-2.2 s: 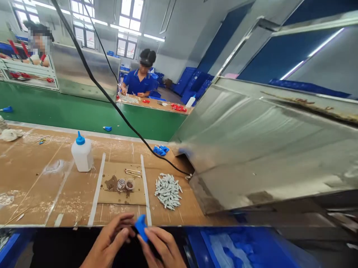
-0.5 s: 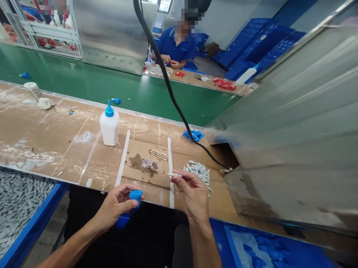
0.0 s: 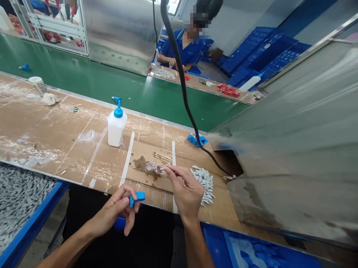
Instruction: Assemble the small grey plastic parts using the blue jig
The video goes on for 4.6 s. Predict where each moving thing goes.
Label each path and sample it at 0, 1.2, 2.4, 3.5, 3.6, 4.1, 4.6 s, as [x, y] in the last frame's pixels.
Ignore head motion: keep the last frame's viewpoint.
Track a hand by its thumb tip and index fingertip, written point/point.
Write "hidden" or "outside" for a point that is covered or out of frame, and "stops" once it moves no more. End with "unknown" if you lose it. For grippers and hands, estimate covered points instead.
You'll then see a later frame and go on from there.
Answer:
blue plastic housing: [137, 197] [133, 187] [136, 200] [176, 113] stops
small grey plastic tip: [163, 168] [146, 185] [145, 205] hidden hidden [205, 137] [205, 137]
left hand: [130, 198]/[135, 200] [134, 184]/[139, 185] [129, 209]/[135, 200] [128, 190]/[125, 193] [128, 191]/[126, 193] [135, 215]/[131, 214] [104, 209]/[101, 203]
right hand: [166, 170]/[166, 167] [152, 186]/[151, 183] [142, 210]/[141, 208] [208, 119]/[208, 116] [231, 132]/[230, 129] outside outside/[121, 260]

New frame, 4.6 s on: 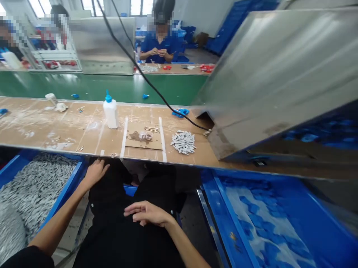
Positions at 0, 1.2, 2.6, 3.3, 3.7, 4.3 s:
left hand: [115, 172]/[114, 172] [117, 181]/[118, 176] [118, 201]/[123, 201] [110, 178]/[110, 181] [118, 200]/[119, 202] [109, 169]/[108, 170]
right hand: [136, 207]/[133, 200] [155, 200]/[149, 194] [157, 207]/[153, 205] [178, 185]/[179, 184] [162, 181]/[163, 176] [124, 196]/[121, 198]

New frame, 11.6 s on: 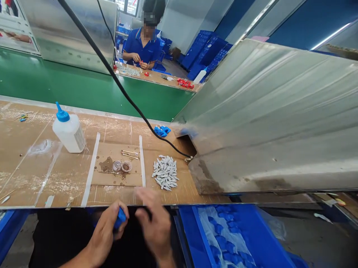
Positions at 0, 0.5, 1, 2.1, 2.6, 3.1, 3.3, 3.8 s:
blue plastic housing: [120, 218] [110, 211] [104, 209] [103, 203] [94, 191] [94, 189] [94, 190] [92, 193]
small grey plastic tip: hidden hidden [129, 169] [120, 166] [114, 166] [112, 180] [104, 187] [101, 191]
left hand: [117, 203]/[126, 219] [109, 210]/[117, 200] [110, 214]/[110, 202] [105, 206]/[107, 198] [93, 187]/[99, 183] [94, 186]/[100, 185] [94, 188]/[100, 187] [91, 194]/[97, 189]
right hand: [140, 206]/[136, 191] [160, 154]/[158, 154] [132, 170]/[132, 166] [123, 166]/[122, 164] [120, 168]/[118, 165] [117, 181]/[116, 178] [110, 187]/[109, 184] [105, 193]/[102, 190]

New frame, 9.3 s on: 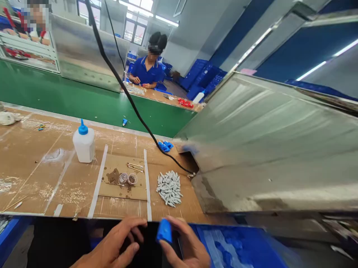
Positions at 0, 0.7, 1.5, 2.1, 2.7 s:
blue plastic housing: [164, 232] [112, 216] [107, 209] [103, 210] [101, 205]
small grey plastic tip: hidden hidden [143, 183] [124, 179] [126, 179]
left hand: [137, 249]/[148, 230] [114, 212]/[118, 211] [105, 204]/[114, 195] [98, 215]/[104, 206] [101, 200]/[107, 206]
right hand: [165, 240]/[168, 224] [158, 176]/[160, 177] [145, 182]/[145, 179] [128, 181]/[124, 178] [130, 181]/[128, 178]

